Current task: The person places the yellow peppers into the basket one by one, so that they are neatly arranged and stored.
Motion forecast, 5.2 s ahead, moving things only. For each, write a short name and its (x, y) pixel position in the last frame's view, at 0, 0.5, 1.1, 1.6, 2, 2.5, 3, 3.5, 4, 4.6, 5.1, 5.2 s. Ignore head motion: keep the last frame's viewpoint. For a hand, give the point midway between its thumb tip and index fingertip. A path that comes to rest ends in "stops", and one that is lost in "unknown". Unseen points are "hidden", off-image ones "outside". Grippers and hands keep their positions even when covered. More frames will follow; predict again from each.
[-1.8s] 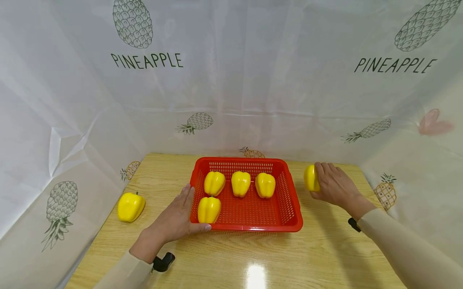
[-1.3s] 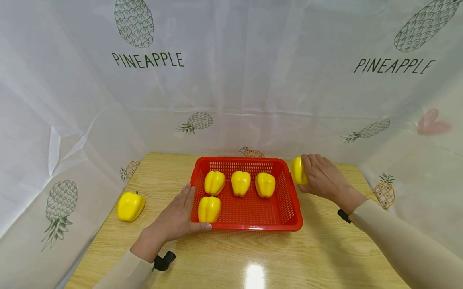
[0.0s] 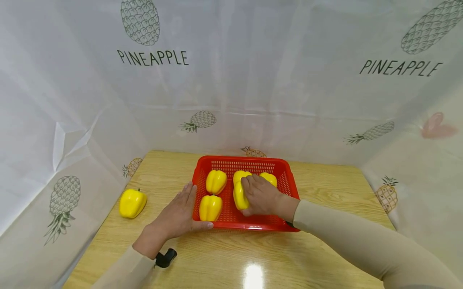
yellow bell pepper: (243, 195) (240, 202) (239, 206) (239, 207) (239, 209) stops
right hand: (244, 200) (242, 207) (240, 211) (240, 212) (241, 213) (241, 212) (241, 205) (242, 201) (253, 192) (286, 192) (292, 208) (291, 209)

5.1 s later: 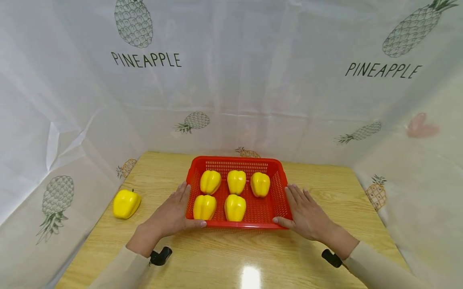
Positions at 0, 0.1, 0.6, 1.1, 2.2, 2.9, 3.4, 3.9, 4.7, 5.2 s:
yellow bell pepper: (127, 204) (127, 204) (127, 204) (127, 204) (131, 204) (145, 198) (150, 195) (153, 186) (163, 172) (199, 168)

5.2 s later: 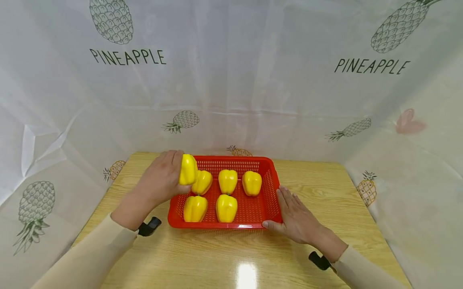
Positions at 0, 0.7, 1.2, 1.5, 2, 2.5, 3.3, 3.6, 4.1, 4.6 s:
yellow bell pepper: (186, 169) (227, 179) (238, 184) (246, 189) (253, 195) (257, 202) (259, 204) (259, 206) stops
left hand: (185, 172) (227, 181) (240, 186) (247, 191) (254, 199) (259, 205) (262, 207) stops

